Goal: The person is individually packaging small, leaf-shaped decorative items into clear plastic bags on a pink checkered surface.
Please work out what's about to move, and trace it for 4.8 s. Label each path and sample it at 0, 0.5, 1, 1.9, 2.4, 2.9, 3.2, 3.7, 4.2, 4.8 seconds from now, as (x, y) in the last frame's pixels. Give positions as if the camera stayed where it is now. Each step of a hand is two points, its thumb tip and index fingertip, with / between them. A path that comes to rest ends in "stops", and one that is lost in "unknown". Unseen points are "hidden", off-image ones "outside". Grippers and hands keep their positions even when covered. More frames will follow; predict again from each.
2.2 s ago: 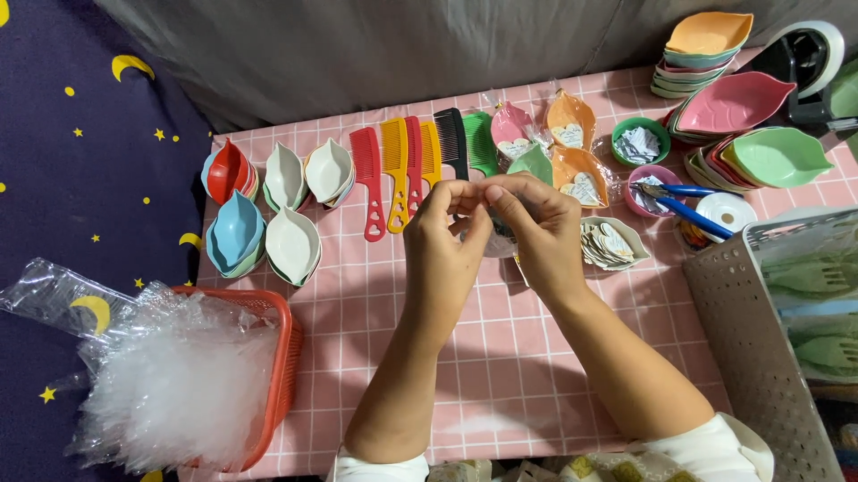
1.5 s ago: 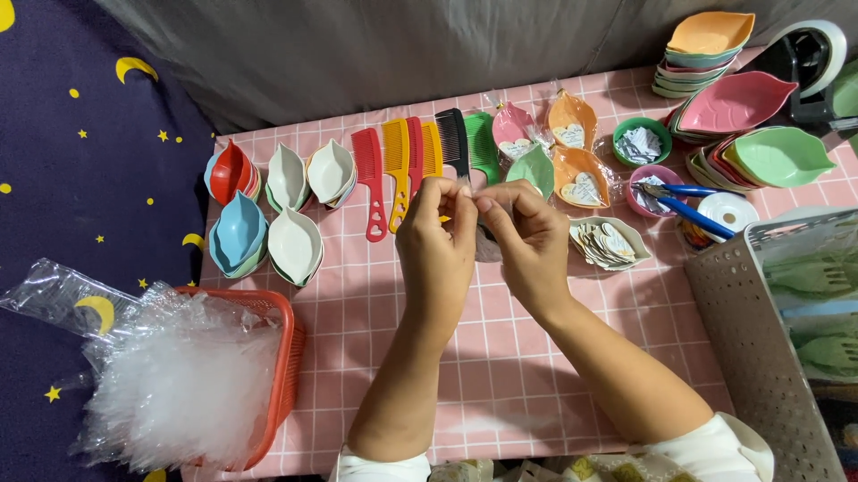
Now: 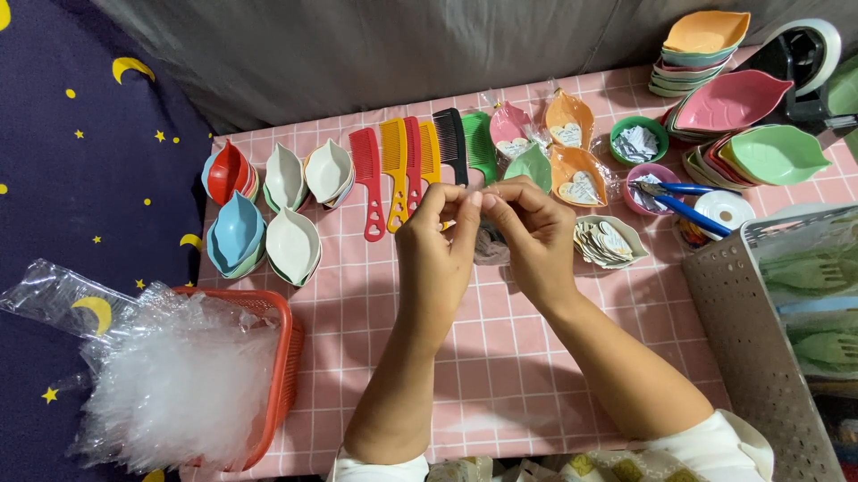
blue leaf dish in clear bag with heart label: (491, 244) (484, 248) (483, 249) (493, 235) (502, 263) (495, 274) (493, 268) (475, 256) (478, 264) (481, 267)
left hand: (474, 195)/(473, 202) (467, 197)/(468, 206) (465, 199)/(471, 211) (459, 198)/(470, 205) (503, 213)/(520, 195) (504, 221)/(523, 210) (505, 208)/(518, 205) (468, 187)/(490, 189) (479, 191)/(500, 194) (485, 194)/(506, 199)
right hand: (482, 198)/(475, 199) (481, 201)/(479, 199) (473, 206)/(474, 206) (472, 209)/(478, 202) (502, 199)/(504, 196) (505, 202)/(502, 200) (513, 189)/(506, 185) (548, 214)/(552, 214) (537, 264)/(545, 266) (541, 266)/(557, 266)

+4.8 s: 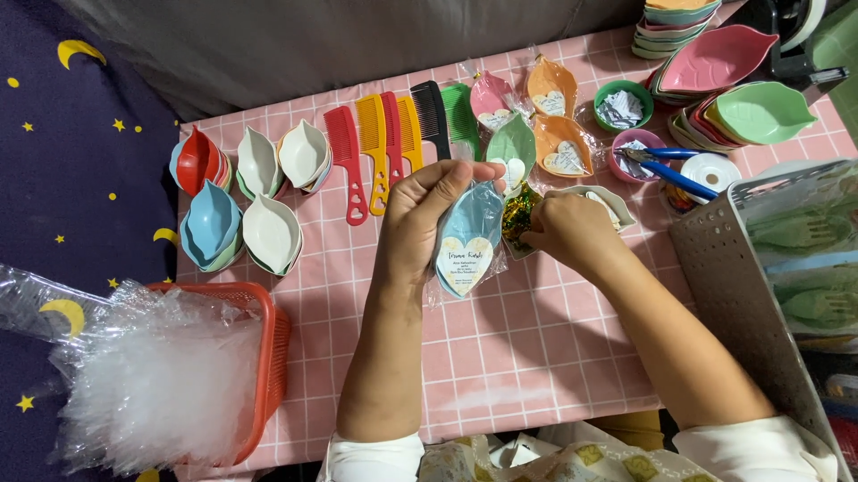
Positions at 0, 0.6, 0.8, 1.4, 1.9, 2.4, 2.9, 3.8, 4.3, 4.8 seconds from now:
blue leaf dish in clear bag with heart label: (468, 240) (470, 242) (471, 242) (469, 243) (470, 244) (481, 239) (481, 236) (476, 246) (473, 252) (482, 224)
gold twist tie: hidden hidden hidden hidden hidden (504, 151) (513, 167) (523, 197) (519, 194) (516, 186)
left hand: (467, 162)/(490, 167) (471, 168)/(494, 174) (472, 168)/(495, 174) (474, 170)/(497, 176) (475, 171)/(500, 178) (497, 174)/(514, 176) (499, 177)/(515, 181) (514, 216)/(526, 213) (504, 208)/(515, 215) (498, 190)/(503, 195)
right hand: (531, 238)/(547, 238) (542, 213)/(550, 212) (537, 209)/(541, 204) (534, 225)/(532, 221) (537, 214)/(533, 207) (510, 157)/(514, 153) (511, 170)/(521, 167) (531, 201)/(534, 197) (523, 202)/(526, 196) (524, 186)/(527, 181)

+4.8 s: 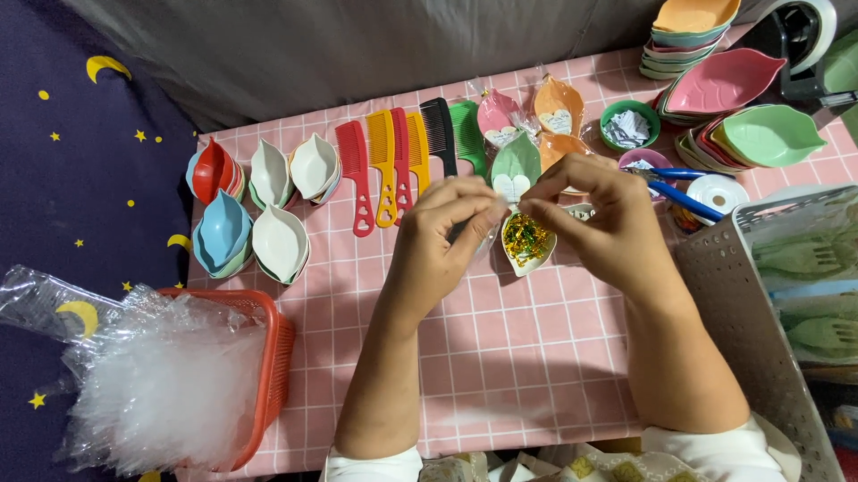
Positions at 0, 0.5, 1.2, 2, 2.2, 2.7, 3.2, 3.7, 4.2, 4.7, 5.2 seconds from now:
blue leaf dish in clear bag with heart label: (481, 244) (502, 269) (501, 307) (498, 263) (498, 260) (514, 273) (498, 262) (483, 264) (456, 262) (477, 262) (479, 242)
gold twist tie: (515, 208) (490, 222) (501, 245) (493, 238) (499, 236) (518, 231) (500, 211) (464, 214) (433, 216) (432, 228) (449, 202)
left hand: (497, 211)/(502, 215) (491, 206)/(502, 219) (491, 245)/(502, 240) (477, 250)/(499, 238) (486, 247)/(499, 239) (497, 237)/(522, 239) (486, 222)/(506, 220) (462, 215)/(466, 205) (424, 210)/(428, 205) (427, 213)/(443, 206) (445, 207)/(439, 194)
right hand: (523, 207)/(526, 202) (501, 227)/(502, 216) (504, 241)/(497, 242) (503, 247)/(504, 238) (511, 242)/(509, 244) (525, 229)/(529, 220) (508, 221)/(495, 213) (483, 231)/(485, 197) (447, 273)/(439, 221) (474, 274)/(454, 228) (475, 250)/(463, 205)

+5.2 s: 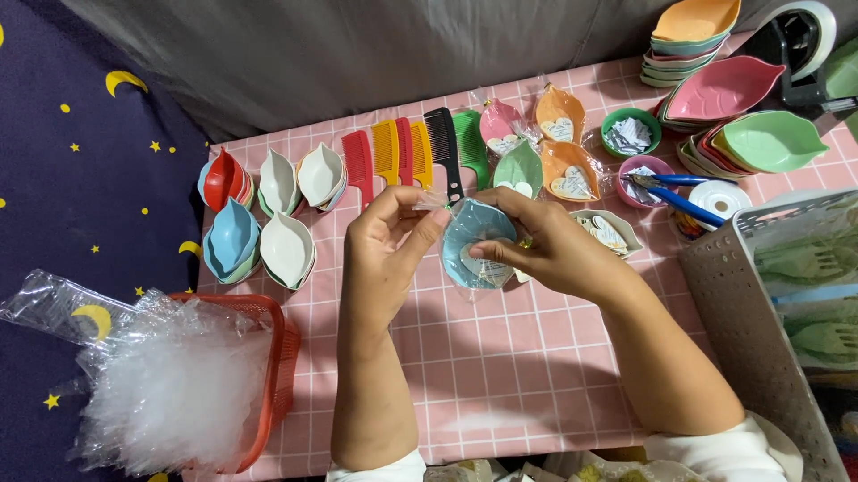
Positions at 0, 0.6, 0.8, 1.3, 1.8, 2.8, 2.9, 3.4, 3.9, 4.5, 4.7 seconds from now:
blue leaf dish in clear bag with heart label: (479, 246) (494, 262) (496, 254) (501, 247) (500, 264) (505, 239) (505, 239) (489, 254) (488, 274) (474, 278) (472, 250)
gold twist tie: (449, 208) (489, 213) (488, 213) (481, 207) (488, 214) (505, 232) (506, 235) (497, 230) (485, 227) (474, 225) (468, 207)
left hand: (445, 212)/(439, 200) (491, 228)/(499, 211) (490, 227)/(497, 213) (470, 204)/(479, 197) (475, 203)/(487, 206) (482, 244)/(495, 232) (482, 246)/(500, 241) (473, 235)/(488, 226) (489, 216)/(489, 218) (472, 203)/(470, 185) (358, 205)/(355, 174)
right hand: (476, 254)/(463, 210) (495, 208)/(496, 205) (493, 208)/(492, 205) (485, 211)/(489, 201) (484, 222)/(484, 214) (508, 237)/(510, 238) (508, 238)/(512, 239) (503, 235)/(500, 229) (483, 236)/(492, 235) (475, 224)/(479, 224) (478, 205)/(478, 205)

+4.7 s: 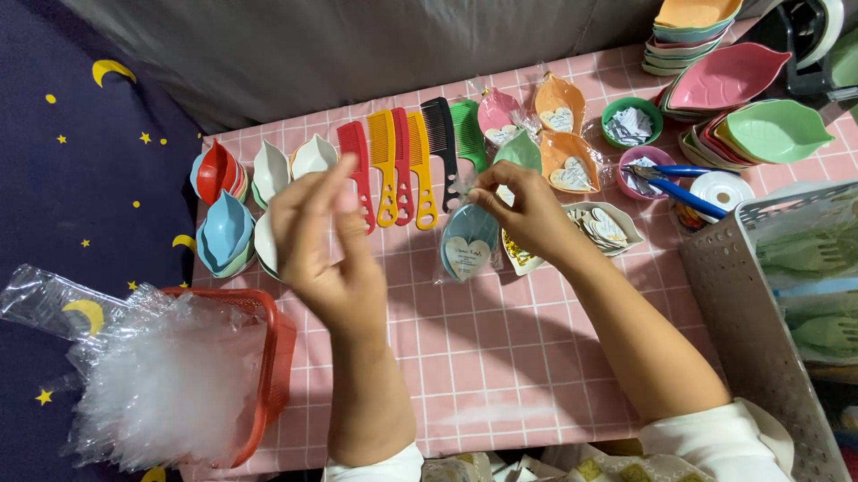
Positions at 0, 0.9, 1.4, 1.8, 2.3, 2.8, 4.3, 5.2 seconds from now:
blue leaf dish in clear bag with heart label: (468, 242) (449, 246) (450, 259) stops
stack of white and green leaf dishes: (268, 250) (268, 250) (284, 236) (351, 247) (393, 282) (389, 270) stops
white leaf dish: (267, 240) (267, 240) (284, 228) (352, 237) (400, 261) stops
left hand: (348, 196)/(345, 164) (296, 197)/(245, 183) (315, 242)/(252, 233) (379, 260)/(321, 240) (423, 309)/(375, 280) (181, 404)/(176, 403) (259, 324)/(268, 303) (334, 319)/(337, 317)
right hand: (474, 196)/(474, 196) (480, 197)/(476, 184) (491, 234)/(485, 221) (518, 230)/(513, 226) (527, 228)/(522, 224) (514, 235)/(510, 232) (415, 229)/(427, 234) (419, 233)/(421, 229)

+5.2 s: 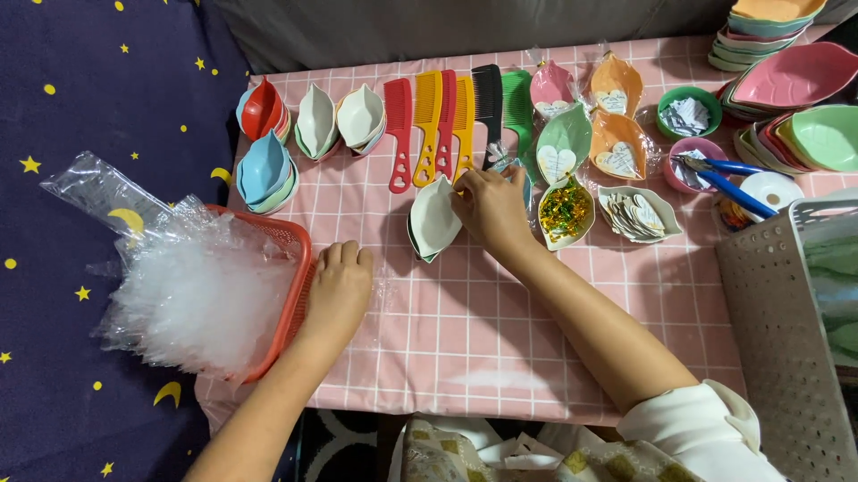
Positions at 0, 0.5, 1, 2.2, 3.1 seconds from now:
white leaf dish: (436, 216) (471, 168) (599, 122) (632, 102) (612, 118)
single clear plastic bag: hidden (424, 275) (550, 223) (574, 216) (560, 206)
left hand: (359, 268)/(362, 267) (397, 265)/(404, 260) (525, 189)/(526, 192) (548, 177)/(545, 176) (547, 176)/(544, 170)
right hand: (454, 196)/(457, 192) (500, 148)/(503, 142) (653, 87)/(657, 105) (694, 83)/(695, 88) (666, 83)/(671, 103)

